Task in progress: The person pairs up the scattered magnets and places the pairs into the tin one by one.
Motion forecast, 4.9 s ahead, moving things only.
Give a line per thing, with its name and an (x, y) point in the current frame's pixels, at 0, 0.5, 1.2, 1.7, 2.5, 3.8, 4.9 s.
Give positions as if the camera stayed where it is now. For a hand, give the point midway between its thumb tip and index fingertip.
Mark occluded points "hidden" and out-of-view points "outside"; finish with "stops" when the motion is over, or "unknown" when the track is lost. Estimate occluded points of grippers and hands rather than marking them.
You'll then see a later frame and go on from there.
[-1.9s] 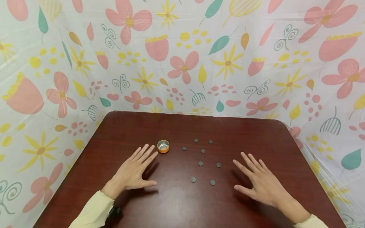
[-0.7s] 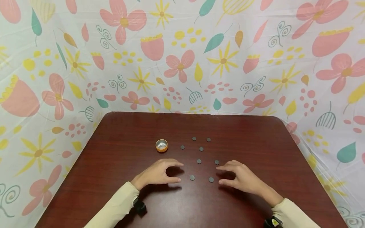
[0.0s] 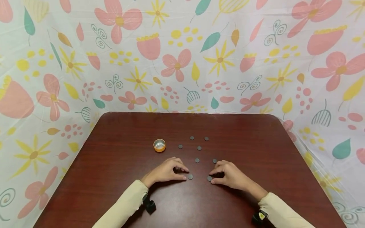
gray disc magnet: (209, 179) (207, 177) (202, 178) (200, 177) (201, 177) stops
left hand: (194, 176) (197, 177) (202, 177) (202, 177) (202, 177) (168, 143) (167, 144)
right hand: (215, 179) (213, 179) (208, 179) (205, 178) (205, 179) (199, 177) (203, 176)

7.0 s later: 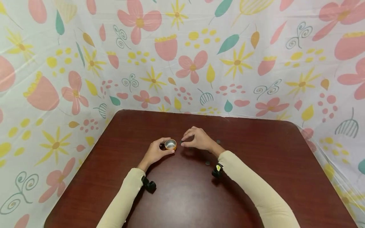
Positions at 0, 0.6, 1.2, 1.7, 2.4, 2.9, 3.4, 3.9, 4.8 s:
gray disc magnet: (182, 142) (171, 143) stops
gray disc magnet: (182, 142) (171, 143) (172, 143) hidden hidden hidden hidden hidden hidden
gray disc magnet: (207, 163) (207, 163) (207, 163) (207, 163) (207, 163) (207, 163) (208, 163) (209, 163) (216, 164)
left hand: (179, 145) (178, 144) (179, 144) (176, 143) (196, 152) (210, 160) (213, 164) (215, 164) (222, 165)
right hand: (188, 144) (176, 144) (178, 143) (198, 137) (232, 152) (234, 163) (232, 166) (230, 166) (224, 165)

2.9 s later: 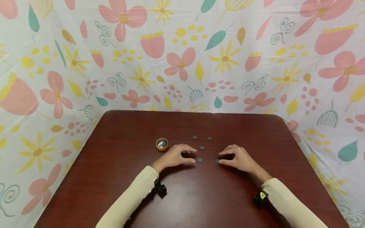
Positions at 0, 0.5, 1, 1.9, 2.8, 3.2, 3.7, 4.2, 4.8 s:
gray disc magnet: (200, 160) (200, 160) (201, 160) (207, 161) (206, 160) (206, 160) (206, 160) (207, 159) (209, 156)
gray disc magnet: (217, 161) (217, 161) (215, 161) (211, 161) (209, 160) (208, 160) (207, 161) (207, 159) (210, 157)
left hand: (202, 157) (205, 161) (207, 160) (213, 161) (179, 137) (171, 142) stops
right hand: (225, 159) (223, 161) (221, 161) (216, 161) (214, 158) (211, 161) (211, 162) (211, 160) (214, 158)

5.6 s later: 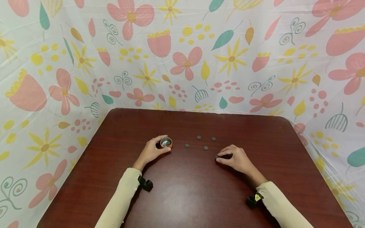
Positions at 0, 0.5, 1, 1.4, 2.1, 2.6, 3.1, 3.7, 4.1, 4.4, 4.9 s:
gray disc magnet: (217, 156) (210, 151) (186, 142) (173, 139) (167, 142) hidden hidden hidden hidden hidden hidden
gray disc magnet: (218, 157) (210, 152) (187, 143) (174, 140) (168, 142) hidden hidden hidden hidden hidden hidden
left hand: (175, 143) (175, 143) (175, 143) (175, 142) (175, 142) (174, 141) (177, 139) (196, 144) stops
right hand: (222, 158) (214, 152) (192, 144) (179, 141) (172, 143) (183, 137) (205, 136) (215, 144) (213, 146) stops

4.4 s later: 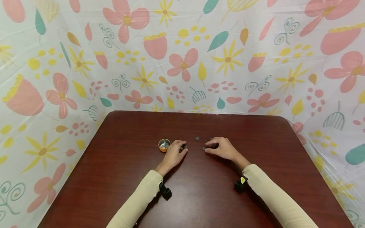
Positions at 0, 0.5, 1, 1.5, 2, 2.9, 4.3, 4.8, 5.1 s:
gray disc magnet: (185, 146) (186, 147) (187, 148) (193, 148) (197, 148) stops
gray disc magnet: (204, 149) (204, 149) (204, 149) (203, 149) (200, 149) stops
left hand: (193, 146) (193, 146) (194, 148) (199, 149) (202, 149) (200, 146) (172, 144) stops
right hand: (211, 148) (211, 149) (210, 149) (209, 149) (206, 149) (207, 148) (200, 150) stops

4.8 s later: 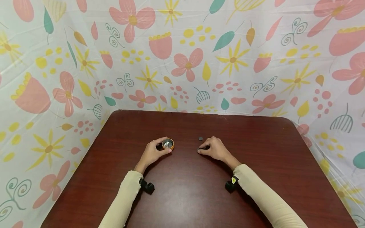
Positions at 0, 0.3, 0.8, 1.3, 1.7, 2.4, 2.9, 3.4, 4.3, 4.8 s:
gray disc magnet: (199, 150) (200, 149) (203, 148) (197, 144) (183, 141) (170, 142) (168, 142) hidden hidden hidden
gray disc magnet: (200, 151) (201, 149) (203, 149) (197, 145) (184, 141) (170, 142) (169, 143) hidden hidden hidden
left hand: (175, 144) (175, 144) (175, 144) (175, 144) (175, 144) (175, 143) (175, 143) (175, 143) (200, 135) (206, 137)
right hand: (203, 150) (205, 149) (208, 149) (201, 145) (188, 142) (175, 143) (174, 144) (179, 138) (223, 134) (223, 138)

